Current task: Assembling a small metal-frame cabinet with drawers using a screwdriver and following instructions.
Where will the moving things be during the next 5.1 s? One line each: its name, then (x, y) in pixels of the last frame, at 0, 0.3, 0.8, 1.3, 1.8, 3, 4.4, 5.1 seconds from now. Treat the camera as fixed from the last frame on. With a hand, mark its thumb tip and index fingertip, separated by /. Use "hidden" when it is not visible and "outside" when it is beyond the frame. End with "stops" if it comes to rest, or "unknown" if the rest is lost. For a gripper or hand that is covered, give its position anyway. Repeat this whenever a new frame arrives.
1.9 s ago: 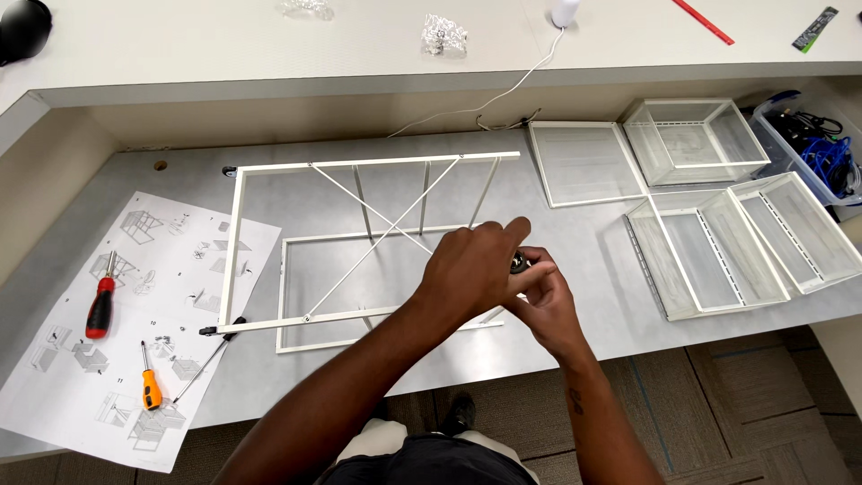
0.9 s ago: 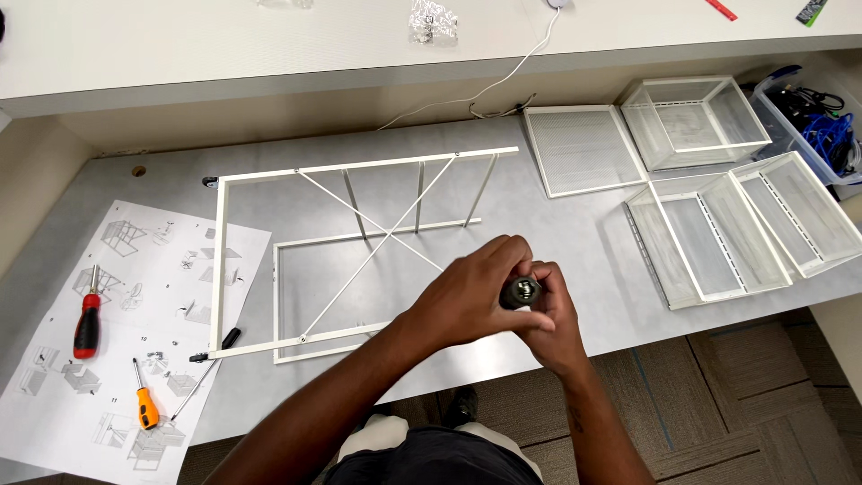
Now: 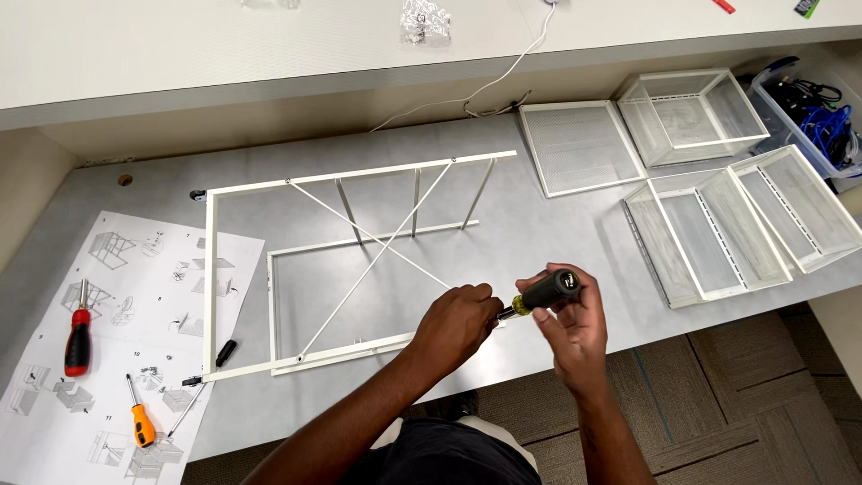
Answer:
black and yellow screwdriver: (541, 294) (541, 294) (557, 299) (520, 306) (388, 325) (363, 316) (309, 135) (308, 139)
left hand: (493, 318)/(490, 319) (496, 315)/(494, 312) (501, 308)/(498, 308) (439, 306)/(442, 310) (160, 351)/(164, 357) (173, 370)/(165, 371) (311, 194)/(309, 169) (310, 191)/(309, 168)
right hand: (535, 309)/(548, 270) (524, 305)/(537, 275) (546, 300)/(557, 273) (508, 316)/(521, 277) (371, 344)/(379, 309) (351, 331)/(359, 302) (289, 135)/(304, 115) (288, 138)/(304, 118)

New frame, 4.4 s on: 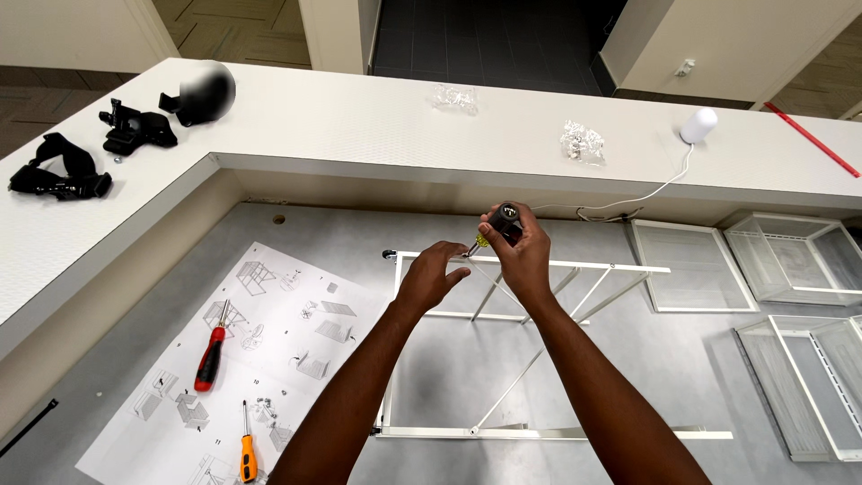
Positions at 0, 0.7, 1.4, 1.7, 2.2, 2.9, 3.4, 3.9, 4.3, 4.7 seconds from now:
black and yellow screwdriver: (496, 226) (495, 230) (482, 215) (481, 212) (486, 233) (486, 221) (484, 213) (482, 213) (477, 212) (471, 213)
left hand: (466, 272)/(466, 249) (466, 270)/(467, 248) (493, 219)/(504, 198) (491, 218)/(491, 199) (497, 219)/(487, 202) (490, 199)/(471, 197) (494, 220)/(492, 180) (481, 222)/(502, 196) (480, 212)/(494, 185) (498, 214)/(484, 197)
right hand: (480, 224)/(494, 209) (481, 227)/(493, 212) (473, 222)/(474, 215) (476, 223)/(472, 222) (469, 233)/(473, 229) (464, 234)/(470, 231) (458, 228)/(467, 224) (461, 232)/(469, 230) (456, 230)/(463, 223) (454, 233)/(457, 226)

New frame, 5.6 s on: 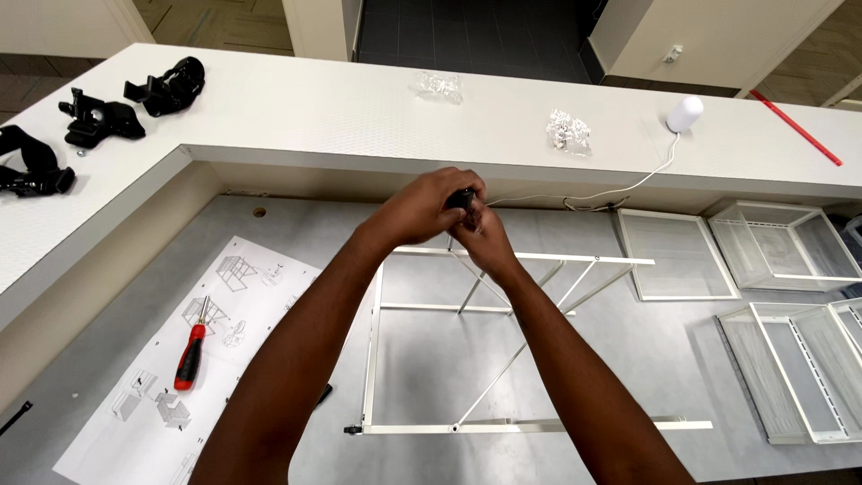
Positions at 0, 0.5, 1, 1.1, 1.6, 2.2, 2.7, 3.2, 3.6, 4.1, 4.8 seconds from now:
black and yellow screwdriver: (461, 206) (474, 208) (482, 209) (478, 206) (503, 204) (550, 218) (540, 254) (509, 294) (519, 312) (624, 297) (666, 240)
left hand: (470, 215)/(480, 189) (448, 245)/(454, 232) (452, 255)/(453, 248) (452, 254)/(452, 247) (449, 247)/(449, 243) (448, 246)/(447, 248) (361, 240)/(368, 248) (290, 393)/(290, 393) (271, 412)/(266, 408) (348, 312)/(351, 308) (586, 320)/(583, 285)
right hand: (443, 221)/(444, 209) (463, 209)/(477, 189) (466, 203)/(483, 174) (466, 204)/(486, 168) (510, 194)/(535, 165) (570, 207)/(599, 184) (565, 245)/(591, 222) (536, 288)/(554, 265) (547, 306)/(563, 282) (656, 296)/(672, 278) (681, 234)/(706, 221)

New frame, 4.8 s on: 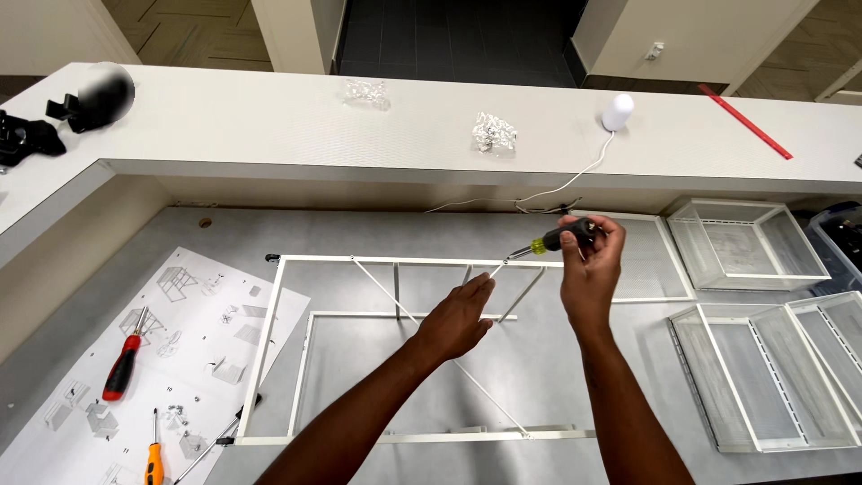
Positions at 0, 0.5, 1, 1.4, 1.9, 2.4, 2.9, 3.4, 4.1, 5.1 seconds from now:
black and yellow screwdriver: (555, 240) (553, 238) (538, 235) (542, 221) (526, 236) (526, 239) (536, 230) (539, 231) (532, 226) (527, 214)
left hand: (486, 323)/(489, 287) (486, 326)/(490, 287) (488, 326)/(492, 287) (539, 238)/(547, 204) (524, 238)/(528, 213) (521, 237)/(538, 218) (542, 235)/(551, 215) (544, 230)/(554, 215) (542, 236)/(550, 220) (546, 228)/(542, 205)
right hand: (567, 233)/(592, 219) (563, 231)/(584, 218) (541, 229)/(549, 210) (531, 227)/(534, 209) (517, 241)/(513, 221) (511, 242)/(513, 227) (514, 236)/(516, 235) (516, 231)/(523, 217) (513, 239)/(513, 228) (506, 237)/(509, 222)

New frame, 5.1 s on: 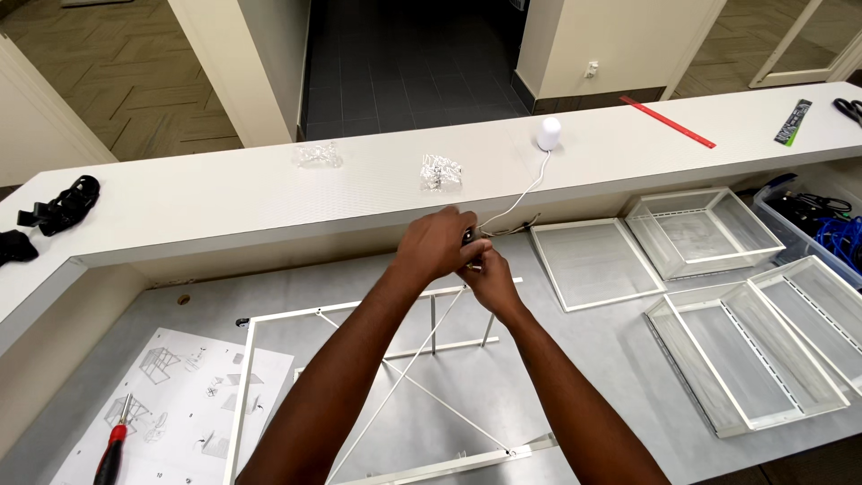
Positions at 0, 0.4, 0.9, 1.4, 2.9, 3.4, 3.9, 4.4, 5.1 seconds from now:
black and yellow screwdriver: (470, 242) (470, 259) (468, 252) (478, 245) (478, 243) (519, 249) (551, 296) (560, 314) (563, 334)
left hand: (485, 253)/(480, 232) (471, 227)/(460, 225) (464, 290)/(460, 287) (466, 286)/(460, 281) (466, 285)/(461, 285) (462, 288)/(462, 291) (459, 290)/(455, 287) (455, 283)/(454, 287) (453, 275)/(450, 283)
right hand: (457, 266)/(459, 252) (447, 270)/(452, 251) (453, 261)/(470, 233) (461, 250)/(470, 233) (477, 248)/(486, 212) (520, 249)/(541, 219) (556, 297)/(574, 270) (568, 315)/(585, 288) (573, 334)/(588, 310)

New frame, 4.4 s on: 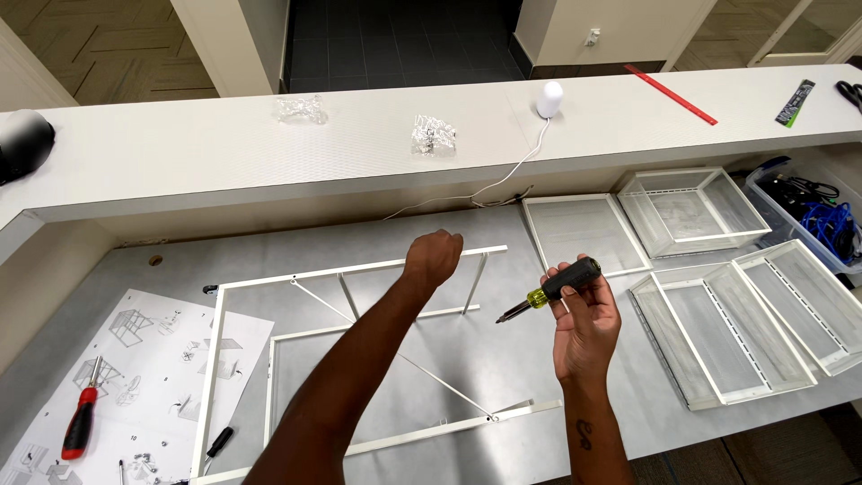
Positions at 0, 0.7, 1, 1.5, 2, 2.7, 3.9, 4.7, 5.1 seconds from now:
black and yellow screwdriver: (554, 287) (555, 307) (529, 306) (446, 346) (402, 372) (395, 397) (307, 408) (306, 395) (322, 387)
white X-shaped cross brace: (397, 353) (397, 353) (397, 353) (397, 353) (397, 353) (397, 353) (410, 339) (660, 347) (671, 430)
left hand: (444, 251)/(444, 256) (443, 243)/(440, 251) (430, 252)/(418, 263) (138, 369)/(145, 369) outside (134, 437)/(134, 432) (304, 438)/(317, 428) (308, 423)/(320, 414) (332, 414)/(337, 406)
right hand: (562, 289)/(581, 262) (566, 308)/(583, 284) (542, 307)/(553, 279) (458, 346)/(470, 309) (411, 371)/(422, 337) (402, 400)/(418, 365) (387, 348)/(392, 326) (653, 321)/(639, 309) (667, 419)/(664, 409)

